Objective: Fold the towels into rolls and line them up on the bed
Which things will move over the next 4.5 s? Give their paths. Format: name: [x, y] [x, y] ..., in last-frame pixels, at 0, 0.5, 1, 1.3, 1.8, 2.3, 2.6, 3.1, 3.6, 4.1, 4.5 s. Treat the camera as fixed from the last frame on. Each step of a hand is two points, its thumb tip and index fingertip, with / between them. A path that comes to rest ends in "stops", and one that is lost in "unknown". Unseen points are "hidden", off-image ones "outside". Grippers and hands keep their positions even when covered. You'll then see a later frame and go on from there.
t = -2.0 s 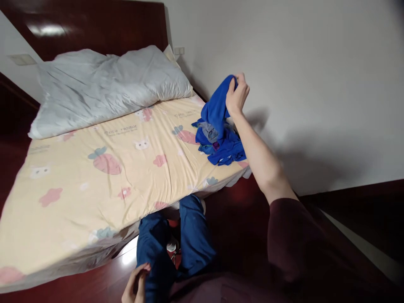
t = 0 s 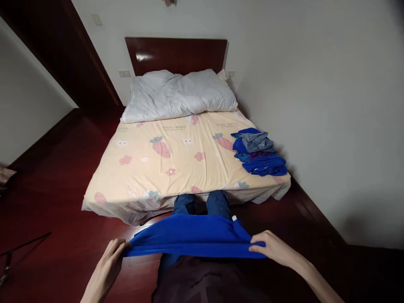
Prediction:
blue towel: [193, 237] [187, 237] [187, 234] [179, 194] [170, 176] [170, 180] [167, 145] [170, 156] [171, 160] stops
left hand: [121, 251]/[131, 246] [105, 268]/[104, 267] [107, 245]/[104, 246] [99, 178]/[94, 178] [69, 186]/[73, 183] [97, 165]/[98, 163] [95, 136]/[97, 136] [121, 176]/[126, 175] [124, 184]/[126, 185] [139, 180]/[141, 173] [162, 174]/[160, 167]
right hand: [249, 245]/[254, 255] [259, 235]/[259, 240] [262, 214]/[262, 216] [255, 163]/[254, 163] [257, 169]/[254, 167] [233, 150]/[236, 149] [227, 132]/[228, 132] [218, 163]/[216, 165] [221, 169]/[220, 170] [200, 170]/[198, 163] [166, 174]/[166, 167]

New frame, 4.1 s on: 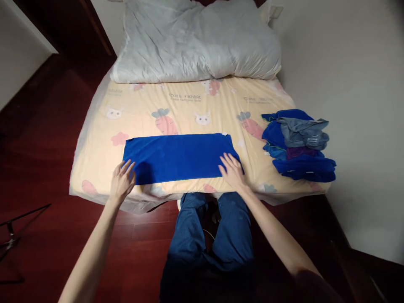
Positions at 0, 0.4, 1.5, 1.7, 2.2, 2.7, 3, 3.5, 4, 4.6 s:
left hand: [135, 173]/[138, 163] [167, 164]/[164, 155] [141, 167]/[134, 159] [141, 168]/[134, 159] [140, 167]/[134, 159] [139, 169]/[134, 161] [141, 167]/[136, 159] [142, 143]/[134, 137] [141, 174]/[134, 166] [152, 207]/[149, 197]
right hand: [220, 167]/[218, 157] [172, 164]/[171, 154] [226, 150]/[231, 143] [202, 151]/[205, 143] [214, 141]/[218, 134] [204, 159]/[211, 150] [202, 166]/[207, 157] [202, 166]/[207, 156] [202, 165]/[206, 156] [235, 191]/[239, 182]

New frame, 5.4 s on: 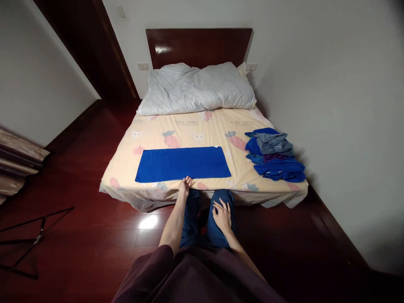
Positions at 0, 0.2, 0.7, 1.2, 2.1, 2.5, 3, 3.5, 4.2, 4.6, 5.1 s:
blue towel: [182, 164] [182, 164] [182, 164] [182, 164] [184, 156] [182, 151] [185, 137] [196, 163] [195, 143] [193, 153] [194, 162]
right hand: [215, 208]/[211, 206] [214, 206]/[211, 204] [190, 150]/[187, 151] [182, 150]/[182, 149] [189, 133]/[189, 133] [204, 121]/[206, 121] [224, 110]/[224, 107] [234, 153]/[234, 148] [223, 128]/[226, 127] [215, 165]/[217, 165] [214, 175]/[218, 178]

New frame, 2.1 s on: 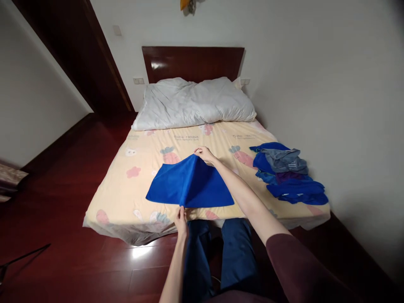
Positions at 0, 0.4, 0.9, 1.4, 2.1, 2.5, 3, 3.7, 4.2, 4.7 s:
blue towel: [189, 181] [190, 179] [197, 166] [211, 200] [204, 168] [200, 177] [200, 185] [201, 191] stops
left hand: [183, 205]/[185, 211] [155, 173]/[159, 175] [151, 135]/[148, 135] [169, 191]/[168, 186] [179, 150]/[175, 148] [176, 192]/[175, 192] [182, 206]/[177, 202] [181, 215]/[177, 212] [183, 196]/[181, 189] [192, 189]/[189, 181]
right hand: [194, 154]/[194, 153] [217, 144]/[217, 142] [254, 138]/[247, 130] [267, 192]/[260, 179] [240, 151]/[242, 149] [229, 193]/[230, 191] [226, 204]/[230, 206] [227, 213]/[231, 212] [219, 189]/[218, 183] [211, 172]/[213, 166]

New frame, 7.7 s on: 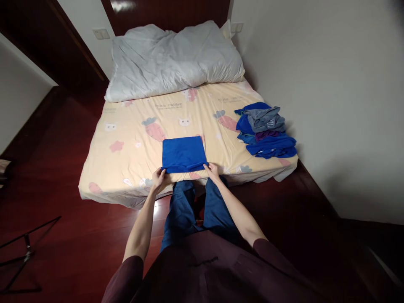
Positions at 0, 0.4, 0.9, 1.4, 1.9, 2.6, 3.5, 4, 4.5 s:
right hand: [204, 164]/[208, 169] [205, 164]/[210, 169] [205, 166]/[208, 169] [206, 166]/[207, 168] [206, 165]/[208, 166] [200, 175]/[195, 167] [211, 174]/[204, 168] [212, 174]/[205, 168] [209, 168]/[208, 169]

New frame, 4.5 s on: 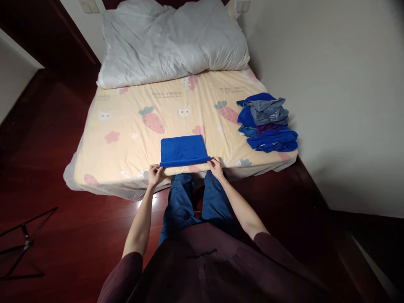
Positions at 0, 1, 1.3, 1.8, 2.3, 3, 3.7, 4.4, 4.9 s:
blue towel: [184, 151] [184, 153] [184, 153] [184, 153] [184, 153] [184, 152] [185, 158] stops
left hand: [162, 167]/[161, 168] [162, 166]/[160, 168] [162, 166]/[161, 169] [162, 166]/[161, 169] [162, 166]/[161, 170] [169, 170]/[170, 160] [165, 171]/[166, 166] [164, 167]/[164, 170] [163, 166]/[164, 169]
right hand: [209, 161]/[207, 162] [208, 161]/[209, 163] [208, 161]/[209, 163] [207, 161]/[209, 163] [208, 161]/[209, 163] [205, 165]/[202, 156] [209, 166]/[205, 161] [209, 162]/[210, 159] [207, 161]/[209, 158]

